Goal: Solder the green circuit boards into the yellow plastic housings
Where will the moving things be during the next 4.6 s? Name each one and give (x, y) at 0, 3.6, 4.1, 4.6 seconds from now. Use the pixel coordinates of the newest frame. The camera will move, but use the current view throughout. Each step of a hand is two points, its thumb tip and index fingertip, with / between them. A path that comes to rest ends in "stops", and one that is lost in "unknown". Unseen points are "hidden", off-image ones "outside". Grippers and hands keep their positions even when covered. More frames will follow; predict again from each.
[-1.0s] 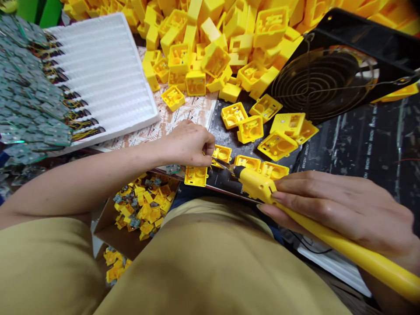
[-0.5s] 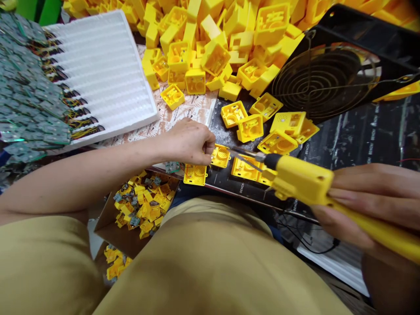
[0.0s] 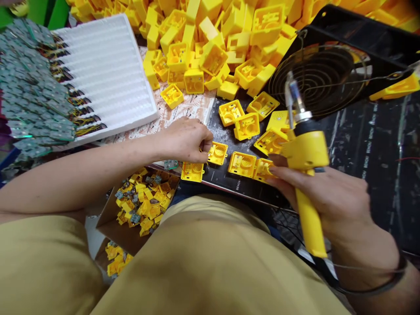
yellow soldering gun: (306, 162) hidden hidden (237, 142)
left hand: (201, 154)/(200, 153) (121, 70)/(133, 57) (139, 94)/(141, 87) (104, 16)/(106, 7)

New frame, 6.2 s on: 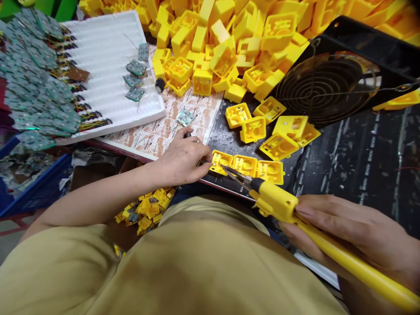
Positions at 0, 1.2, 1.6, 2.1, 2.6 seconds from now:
yellow soldering gun: (279, 202) (306, 167) (236, 148) (247, 170) (261, 199)
right hand: (285, 222)/(287, 215) (269, 197)/(273, 169) (217, 167)/(213, 158) unknown

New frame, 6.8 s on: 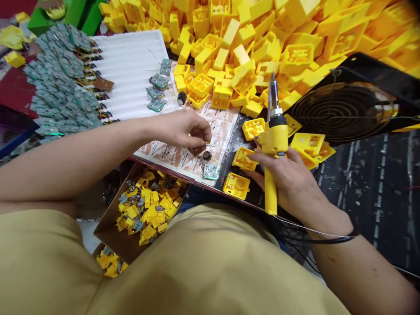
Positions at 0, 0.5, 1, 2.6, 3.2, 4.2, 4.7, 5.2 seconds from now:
yellow soldering gun: (274, 147) (344, 174) (340, 200) (328, 193) (312, 201) (347, 190) (362, 185) (326, 189)
yellow plastic housing: (245, 159) (247, 162) (247, 162) (247, 162) (247, 162) (247, 162) (247, 162) (237, 165)
yellow plastic housing: hidden (291, 184) (297, 184) (297, 184) (297, 184) (297, 184) (297, 184) (283, 192)
green circuit board: (197, 147) hidden hidden hidden hidden hidden hidden (213, 140)
left hand: (203, 144)/(207, 146) (229, 153)/(229, 154) (235, 153)/(234, 157) (238, 154)/(235, 155) (235, 158)/(234, 161) (234, 159)/(233, 161) (232, 160)/(235, 158) (243, 196)/(253, 177)
right hand: (251, 170)/(248, 160) (293, 188)/(304, 190) (344, 215)/(370, 186) (328, 210)/(347, 194) (320, 219)/(334, 211) unknown

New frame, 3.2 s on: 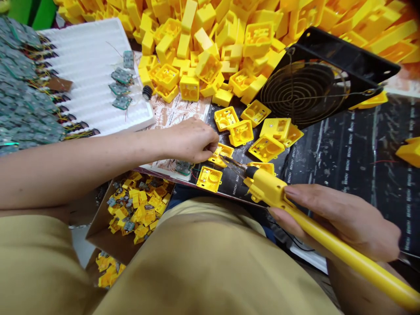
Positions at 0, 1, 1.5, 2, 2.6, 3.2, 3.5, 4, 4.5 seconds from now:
yellow soldering gun: (269, 188) (305, 173) (320, 167) (291, 174) (255, 156) (257, 159) (267, 160) (343, 181) hidden
yellow plastic housing: (209, 179) (209, 179) (209, 179) (205, 182) (184, 166) (184, 166) (184, 166) hidden hidden
yellow plastic housing: (222, 155) (222, 155) (222, 155) (212, 158) (185, 140) stops
yellow plastic housing: (261, 170) (261, 170) (261, 170) (253, 181) (234, 171) (235, 171) (238, 171) (231, 167) (231, 167)
green circuit board: (121, 102) (121, 102) (121, 102) (121, 102) (114, 87) (103, 63) (95, 46) hidden hidden
left hand: (206, 152)/(208, 155) (205, 153)/(206, 155) (202, 154)/(207, 151) (218, 189)/(227, 168) (133, 98)/(128, 91) (122, 96)/(118, 96) outside/(84, 12) (213, 163)/(213, 164) (214, 166)/(212, 168)

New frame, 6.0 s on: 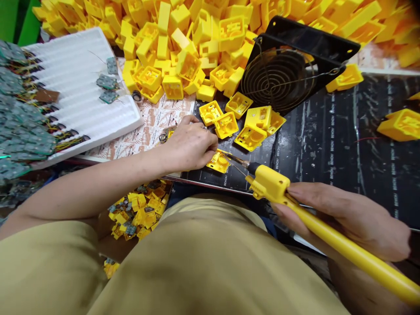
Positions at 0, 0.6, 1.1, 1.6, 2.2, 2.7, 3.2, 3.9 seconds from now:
yellow soldering gun: (271, 185) (285, 184) (282, 182) (328, 150) (273, 129) (261, 129) (272, 143) (243, 140)
yellow plastic housing: (219, 161) (219, 161) (219, 161) (218, 160) (191, 143) hidden hidden hidden
yellow plastic housing: (251, 137) (251, 137) (251, 137) (251, 137) (241, 150) (240, 151) (244, 161) (237, 164)
yellow plastic housing: (226, 125) (226, 125) (226, 125) (226, 125) (226, 125) (226, 125) (219, 155) (220, 159)
yellow plastic housing: (211, 113) (211, 113) (211, 113) (211, 113) (211, 113) (210, 108) (210, 114) (189, 156)
left hand: (210, 150)/(207, 155) (212, 152)/(208, 155) (211, 152)/(207, 155) (215, 162)/(217, 150) (190, 174)/(198, 143) (203, 138)/(217, 119) (218, 141)/(219, 116) (173, 166)/(197, 152)
right hand: (278, 202)/(281, 198) (280, 203)/(287, 204) (283, 204)/(298, 188) (278, 169)/(287, 156) (246, 153)/(247, 142) (238, 162)/(238, 145) (244, 174)/(243, 156) (222, 172)/(221, 153)

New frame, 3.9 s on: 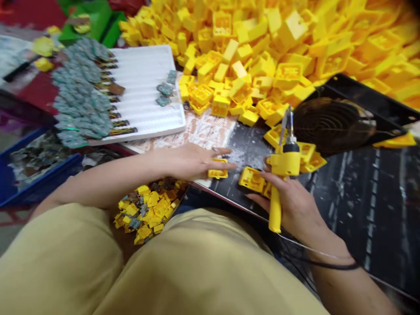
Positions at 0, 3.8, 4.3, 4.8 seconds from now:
yellow soldering gun: (283, 167) hidden (302, 197) (296, 199)
yellow plastic housing: (218, 168) (232, 173) stops
left hand: (203, 174)/(229, 166) (226, 145)/(222, 146) (219, 155)/(217, 156) (223, 165)/(225, 167)

